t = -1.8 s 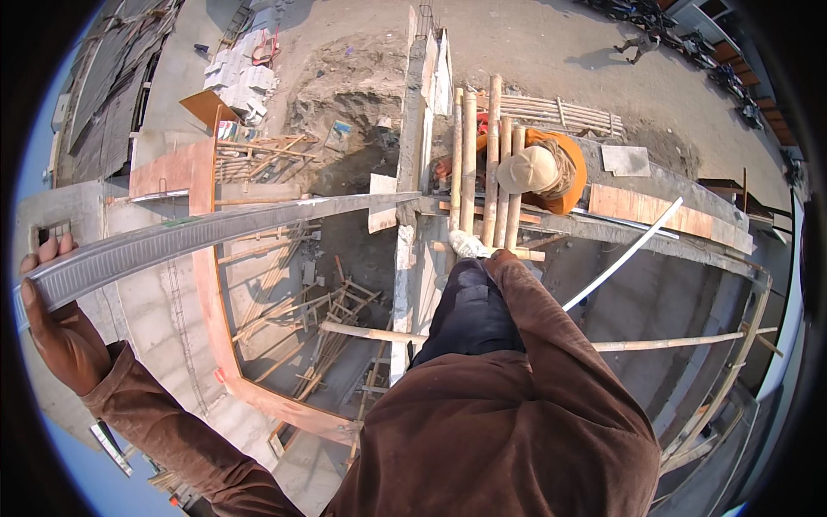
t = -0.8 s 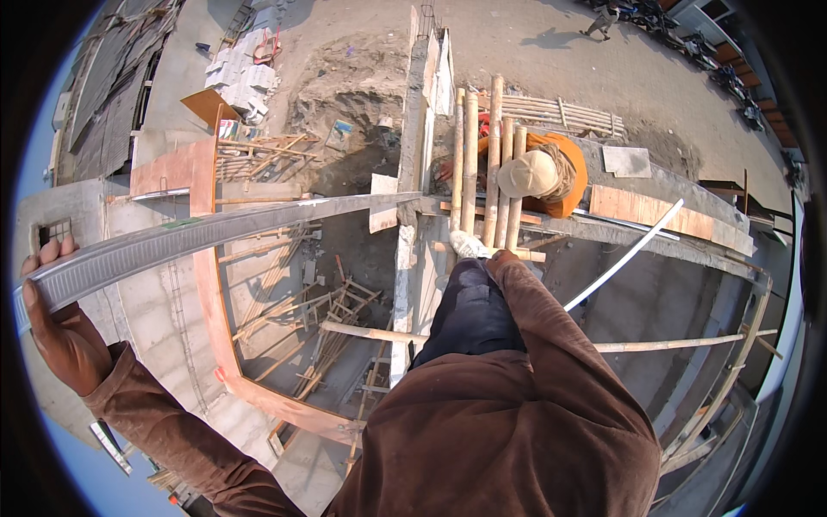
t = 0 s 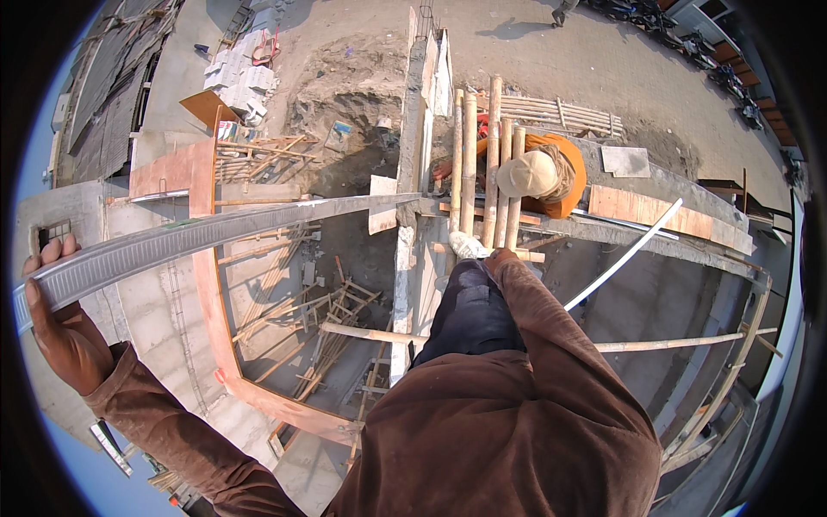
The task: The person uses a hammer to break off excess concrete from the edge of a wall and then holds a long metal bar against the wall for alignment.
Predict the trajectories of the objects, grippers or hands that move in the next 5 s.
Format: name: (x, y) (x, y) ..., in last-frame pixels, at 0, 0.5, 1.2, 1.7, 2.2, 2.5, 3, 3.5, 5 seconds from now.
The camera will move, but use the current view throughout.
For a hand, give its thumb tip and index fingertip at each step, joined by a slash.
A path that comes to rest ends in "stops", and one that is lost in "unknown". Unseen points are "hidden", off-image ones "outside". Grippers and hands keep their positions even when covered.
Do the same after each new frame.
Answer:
left hand: (33, 289)/(41, 254) (33, 287)/(42, 250) (72, 252)/(74, 213) (99, 232)/(84, 193) (338, 271)/(336, 273) (407, 321)/(402, 316) (406, 262)/(398, 261) (492, 231)/(482, 223) (589, 240)/(582, 232)
right hand: (485, 260)/(493, 257) (484, 259)/(493, 258) (520, 245)/(523, 249) (505, 245)/(512, 247) (530, 263)/(537, 265) (538, 318)/(543, 318) (536, 360)/(533, 362) (538, 448)/(520, 453) (526, 489)/(508, 490)

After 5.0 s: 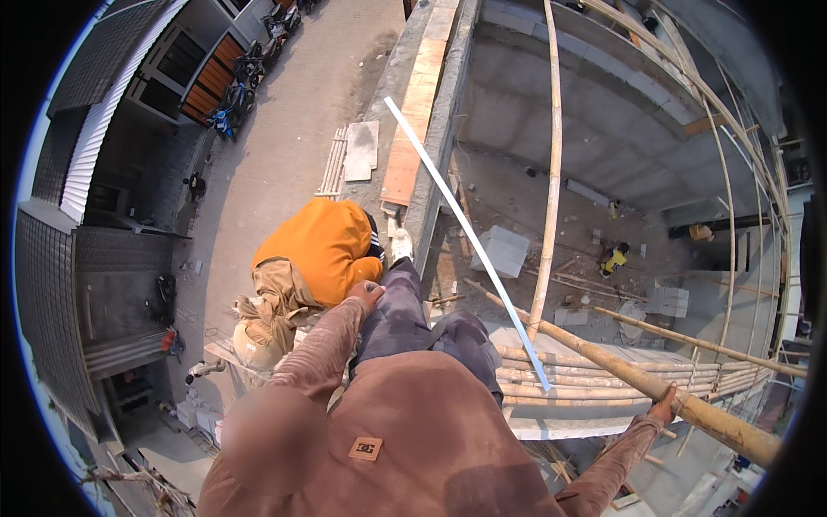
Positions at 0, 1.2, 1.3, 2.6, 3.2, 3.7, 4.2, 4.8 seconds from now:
left hand: (384, 288)/(378, 292) (347, 199)/(342, 207) (345, 198)/(340, 206) (328, 55)/(320, 54) (362, 86)/(355, 84) (318, 171)/(312, 173) (341, 225)/(338, 231) (308, 203)/(306, 208)
right hand: (676, 382)/(675, 391) (685, 396)/(670, 426) (683, 393)/(669, 422) (626, 269)/(632, 288) (443, 119)/(465, 117) (435, 142)/(457, 131) (437, 156)/(451, 140) (433, 155)/(447, 141)

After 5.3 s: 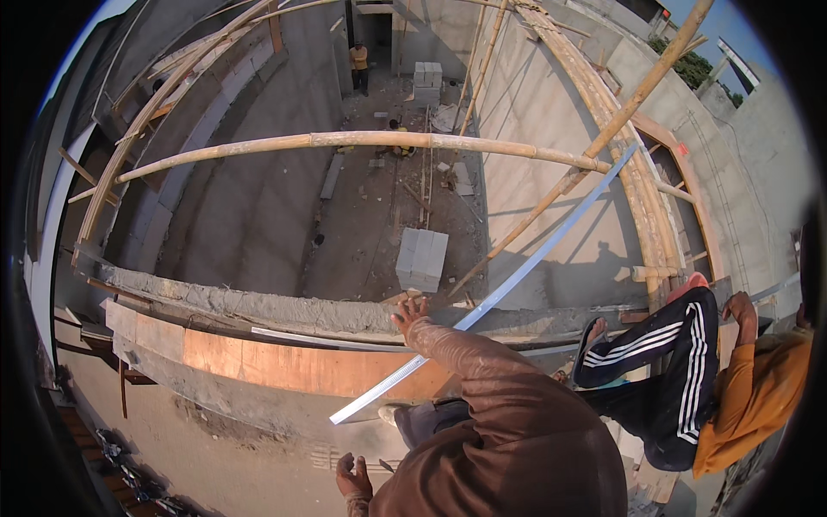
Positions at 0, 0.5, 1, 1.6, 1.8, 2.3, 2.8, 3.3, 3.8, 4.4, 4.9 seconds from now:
left hand: (364, 459)/(353, 457) (387, 408)/(366, 375) (412, 412)/(402, 395) (333, 390)/(326, 368) (353, 380)/(347, 351) (386, 363)/(381, 336) (341, 359)/(335, 339) (332, 356)/(327, 340) (330, 361)/(326, 349) (343, 367)/(333, 359) (310, 384)/(306, 373)
right hand: (413, 341)/(393, 318) (402, 345)/(388, 318) (393, 353)/(396, 318) (396, 391)/(406, 394) (442, 426)/(448, 425) (441, 445)/(450, 436) (457, 437)/(460, 436) (437, 460)/(445, 451) (428, 466)/(439, 459) (444, 455)/(448, 459) (442, 459)/(445, 461)

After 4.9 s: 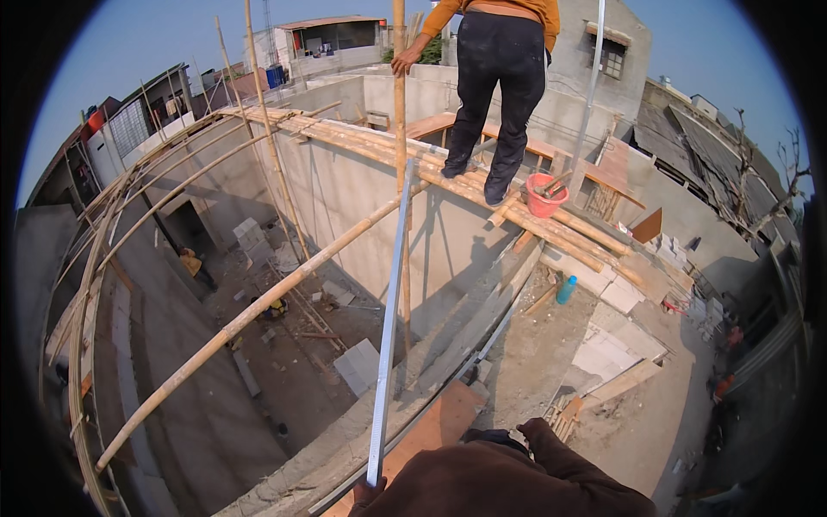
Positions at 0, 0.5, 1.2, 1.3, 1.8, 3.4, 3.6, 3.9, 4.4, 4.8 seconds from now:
long silver metal bar: (389, 317) (389, 317) (473, 288) (494, 289) (561, 261) (578, 168) (579, 148) (572, 126) (583, 184) (574, 225)
left hand: (385, 480)/(375, 480) (384, 477)/(372, 476) outside outside/(360, 516) (456, 429)/(441, 419) (505, 304)/(497, 298) (497, 305)/(489, 302) (493, 302)/(491, 303) (510, 303)/(497, 300) (526, 303)/(511, 305)
right hand: (517, 433)/(521, 433) (392, 380)/(386, 396) (421, 415)/(411, 409) (442, 391)/(434, 380) (531, 304)/(528, 295) (550, 208)/(550, 212) (546, 211)/(544, 214) (545, 207)/(542, 208) (561, 211)/(557, 210) (575, 214)/(568, 214)

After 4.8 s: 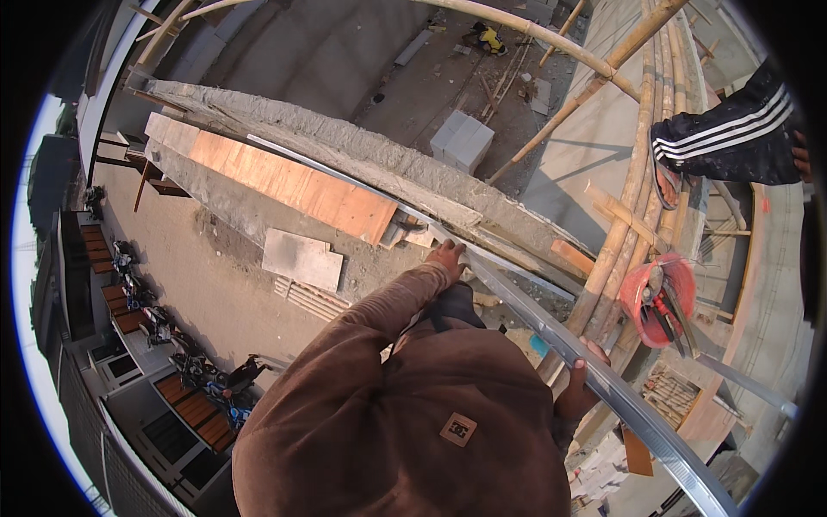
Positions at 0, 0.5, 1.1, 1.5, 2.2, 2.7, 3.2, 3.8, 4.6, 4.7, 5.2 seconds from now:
long silver metal bar: (579, 355) (594, 375) (622, 352) (644, 319) (701, 373) (722, 370) (645, 358) (662, 399) (702, 399) stops
left hand: (464, 268)/(462, 246) (465, 250)/(457, 238) (493, 254)/(497, 263) (504, 240)/(513, 248) (492, 228)/(503, 238) (498, 240)/(508, 248) (465, 256)/(469, 267) (473, 273)/(471, 285) (389, 261)/(386, 261) (384, 271)/(381, 270) (393, 296)/(387, 297)
right hand: (581, 357)/(592, 343) (592, 370)/(603, 356) (650, 362)/(660, 356) (669, 318)/(668, 311) (645, 316)/(649, 317) (651, 326)/(649, 323) (635, 347)/(631, 341) (577, 354)/(590, 345) (680, 355)/(692, 354) (686, 331)/(698, 329) (676, 332)/(683, 332)

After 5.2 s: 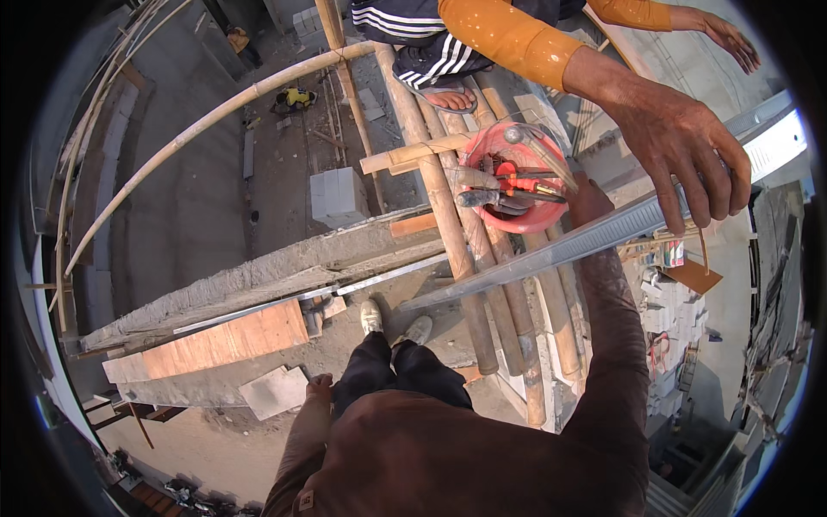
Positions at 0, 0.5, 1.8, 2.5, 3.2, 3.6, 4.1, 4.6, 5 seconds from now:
claw hammer with wooden handle: (548, 156) (629, 220) (349, 301) (365, 298) (322, 322) (329, 324) (328, 321) (183, 194) (226, 200)
left hand: (330, 373)/(330, 376) (313, 347)/(307, 347) (282, 275)/(274, 244) (281, 278)/(272, 248) (282, 275)/(276, 247) (283, 272)/(275, 244) (281, 270)/(272, 241) (283, 271)/(274, 243) (285, 276)/(278, 250)
right hand: (567, 186)/(577, 179) (617, 250)/(623, 251) (330, 300)/(326, 308) (356, 314)/(365, 320) (303, 327)/(302, 334) (311, 321)/(307, 326) (315, 322)/(308, 323) (204, 231)/(211, 227) (225, 237)/(235, 228)

